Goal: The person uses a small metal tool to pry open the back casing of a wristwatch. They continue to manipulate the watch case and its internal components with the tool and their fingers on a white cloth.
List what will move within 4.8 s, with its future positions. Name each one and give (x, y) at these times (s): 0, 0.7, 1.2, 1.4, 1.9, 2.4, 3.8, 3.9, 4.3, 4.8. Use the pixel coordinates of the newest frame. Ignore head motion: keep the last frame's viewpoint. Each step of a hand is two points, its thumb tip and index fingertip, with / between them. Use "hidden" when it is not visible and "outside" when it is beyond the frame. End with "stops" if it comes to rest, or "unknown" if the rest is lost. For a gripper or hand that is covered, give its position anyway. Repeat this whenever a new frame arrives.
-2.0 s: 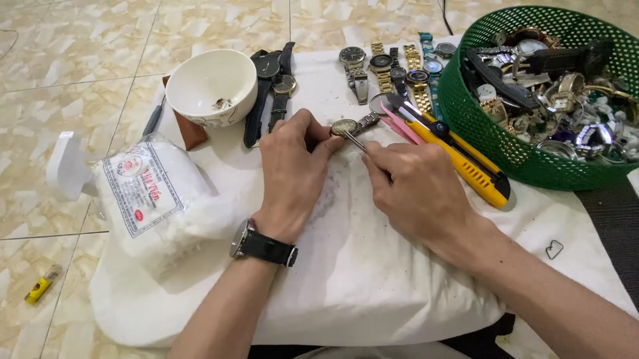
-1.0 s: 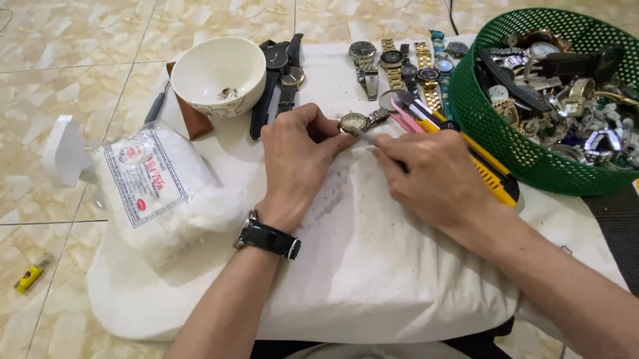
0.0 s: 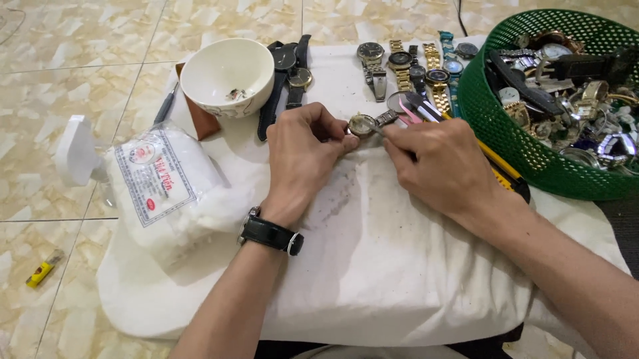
small metal tweezers: (377, 130) (370, 139) (376, 124) (381, 130) (377, 125) (381, 125) (373, 140) (376, 143) (370, 138) (373, 144)
right hand: (387, 134)/(400, 162) (381, 146)/(392, 171) (387, 133)/(405, 162) (383, 140)/(403, 165) (385, 139)/(399, 164) (394, 136)/(401, 162) (385, 144)/(396, 175) (391, 148)/(401, 177) (386, 142)/(396, 170) (392, 150)/(393, 165)

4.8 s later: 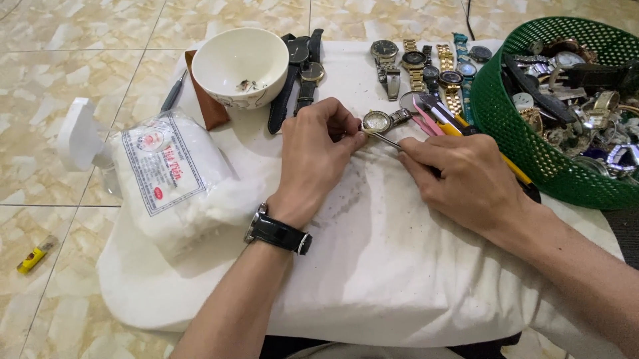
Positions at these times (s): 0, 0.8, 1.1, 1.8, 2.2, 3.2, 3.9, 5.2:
small metal tweezers: (387, 142) (383, 138) (395, 122) (385, 133) (395, 121) (393, 123) (400, 122) (397, 129)
left hand: (359, 138)/(355, 135) (361, 140)/(355, 137) (362, 139)/(354, 136) (362, 140)/(353, 138) (366, 139)/(356, 137) (365, 138)/(357, 121) (365, 136)/(362, 124) (359, 140)/(357, 122)
right hand: (407, 148)/(407, 164) (402, 143)/(399, 162) (407, 125)/(403, 140) (396, 134)/(403, 164) (398, 136)/(413, 160) (409, 138)/(397, 128) (410, 140)/(404, 134) (406, 144)/(404, 134)

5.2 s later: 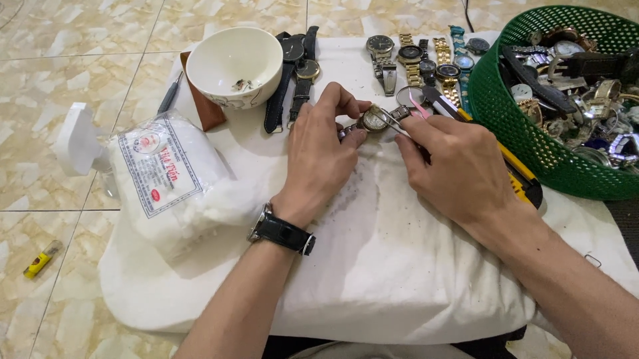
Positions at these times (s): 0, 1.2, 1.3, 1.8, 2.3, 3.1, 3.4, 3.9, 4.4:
left hand: (357, 137)/(354, 119) (367, 133)/(347, 113) (368, 133)/(347, 113) (369, 133)/(347, 114) (371, 134)/(349, 113) (370, 133)/(348, 112) (369, 133)/(346, 112) (370, 135)/(354, 118) (366, 131)/(356, 126)
right hand: (405, 139)/(402, 129) (406, 135)/(405, 123) (404, 135)/(404, 132) (408, 133)/(403, 127) (406, 135)/(404, 138) (403, 132)/(396, 138) (394, 136)/(394, 145) (391, 136)/(388, 144) (388, 128)/(389, 137)

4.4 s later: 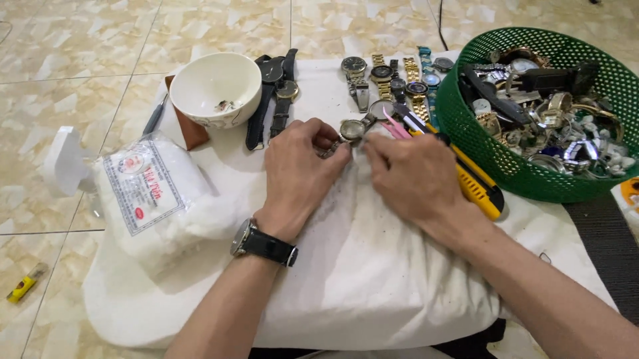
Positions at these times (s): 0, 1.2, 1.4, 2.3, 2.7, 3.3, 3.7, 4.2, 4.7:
small metal tweezers: (361, 143) (368, 133) (366, 132) (347, 142) (354, 134) (359, 132) (361, 132) (352, 134) (347, 137)
left hand: (345, 148)/(336, 143) (348, 144)/(333, 125) (345, 146)/(330, 124) (343, 145)/(337, 135) (351, 144)/(340, 145) (350, 141)/(332, 131) (351, 140)/(332, 126) (348, 140)/(330, 127) (345, 141)/(335, 140)
right hand: (365, 145)/(368, 153) (380, 142)/(371, 146) (378, 142)/(368, 141) (364, 150)/(350, 152) (367, 140)/(355, 151) (363, 140)/(370, 163) (366, 141)/(371, 162) (357, 145)/(356, 158) (353, 146)/(361, 170)

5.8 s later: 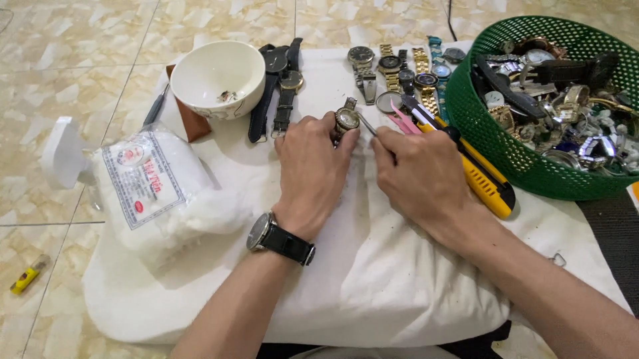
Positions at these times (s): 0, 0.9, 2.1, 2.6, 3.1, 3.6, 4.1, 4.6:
left hand: (357, 130)/(336, 118) (355, 121)/(333, 129) (355, 122)/(331, 141) stops

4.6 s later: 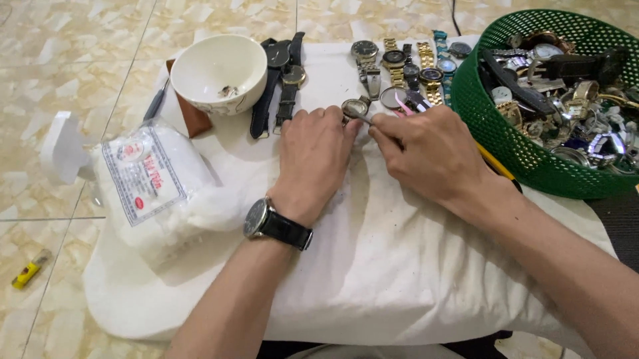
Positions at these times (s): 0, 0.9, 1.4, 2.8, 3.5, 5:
small silver wristwatch with metal band: (354, 108) (353, 108) (352, 106) (352, 107) (352, 107) (350, 122)
small metal tweezers: (363, 119) (377, 116) (376, 115) (369, 124) (369, 126) (378, 116)
left hand: (361, 119)/(337, 135) (359, 117)/(335, 134) (361, 115)/(335, 134) (359, 117)/(335, 136) (360, 120)/(335, 135) (372, 135)/(322, 96)
right hand: (377, 126)/(396, 152) (383, 128)/(399, 154) (385, 124)/(387, 150) (377, 139)/(374, 153) (376, 139)/(374, 157) (391, 135)/(389, 136)

